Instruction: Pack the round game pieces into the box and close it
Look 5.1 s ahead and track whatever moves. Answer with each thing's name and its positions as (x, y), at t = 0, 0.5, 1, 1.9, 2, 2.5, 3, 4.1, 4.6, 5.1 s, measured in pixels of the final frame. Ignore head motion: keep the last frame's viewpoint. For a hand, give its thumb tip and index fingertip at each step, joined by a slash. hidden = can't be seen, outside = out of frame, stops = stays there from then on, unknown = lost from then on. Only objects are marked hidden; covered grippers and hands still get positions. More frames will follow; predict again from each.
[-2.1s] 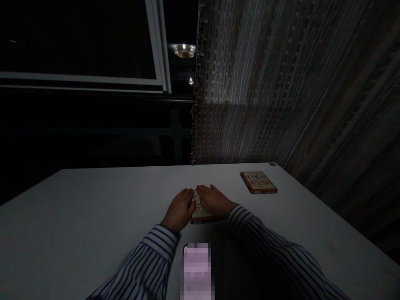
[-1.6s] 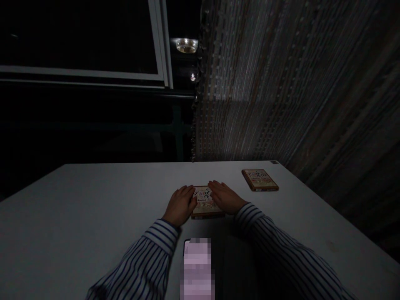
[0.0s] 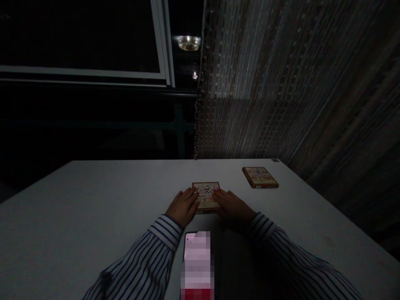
left hand: (200, 203)/(201, 193) (197, 203)/(200, 193) (203, 196)/(203, 188) (191, 189)/(192, 186) (190, 190)/(191, 187) (195, 191)/(197, 189) (195, 191)/(194, 188) stops
right hand: (216, 210)/(212, 196) (207, 207)/(205, 192) (214, 206)/(210, 193) (220, 192)/(218, 188) stops

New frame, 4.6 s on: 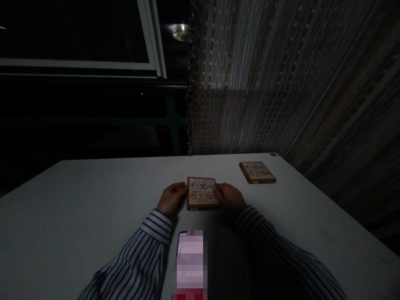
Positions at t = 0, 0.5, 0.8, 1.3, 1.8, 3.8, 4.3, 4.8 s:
left hand: (189, 187)/(186, 183) (190, 187)/(187, 183) (191, 187)/(187, 183) (192, 186)/(195, 185) stops

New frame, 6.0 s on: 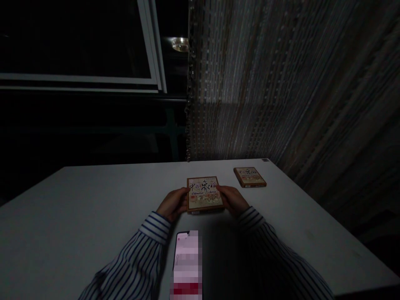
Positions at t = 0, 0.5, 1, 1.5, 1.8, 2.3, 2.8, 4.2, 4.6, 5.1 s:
flat brown Chinese chess box: (204, 194) (207, 192) (212, 192) (219, 190) (222, 190) (231, 190) (241, 192) (262, 206) (266, 208) (267, 209)
left hand: (190, 190)/(194, 192) (193, 189)/(196, 191) (198, 189)/(201, 190) (205, 185)/(207, 187) (210, 185)/(212, 187) (219, 185)/(220, 187) (229, 188)/(229, 191) (252, 200)/(245, 203) (256, 203)/(249, 206) (255, 203)/(250, 204)
right hand: (216, 187)/(214, 190) (220, 186)/(217, 188) (227, 185)/(228, 184) (233, 183)/(234, 182) (237, 183)/(237, 182) (246, 185)/(247, 183) (256, 187)/(256, 186) (278, 201)/(271, 199) (281, 203)/(274, 201) (282, 203)/(275, 202)

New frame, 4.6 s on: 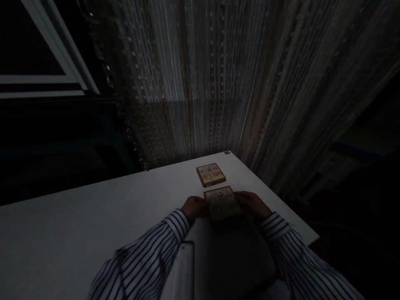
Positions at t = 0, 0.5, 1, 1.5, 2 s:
left hand: (213, 202)/(207, 208) (215, 201)/(211, 204) (215, 202)/(210, 202) (213, 202)/(209, 202) (213, 203)/(209, 191)

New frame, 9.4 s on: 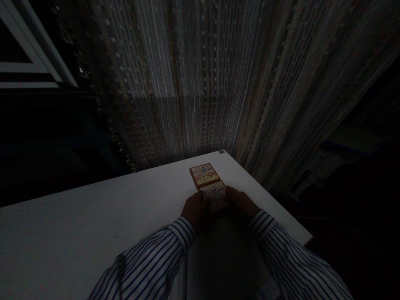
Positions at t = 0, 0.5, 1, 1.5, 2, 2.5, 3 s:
right hand: (227, 205)/(223, 189) (221, 202)/(218, 190) (217, 197)/(213, 186) (217, 197)/(214, 186) (227, 208)/(224, 193) (227, 209)/(223, 194) (219, 205)/(216, 193)

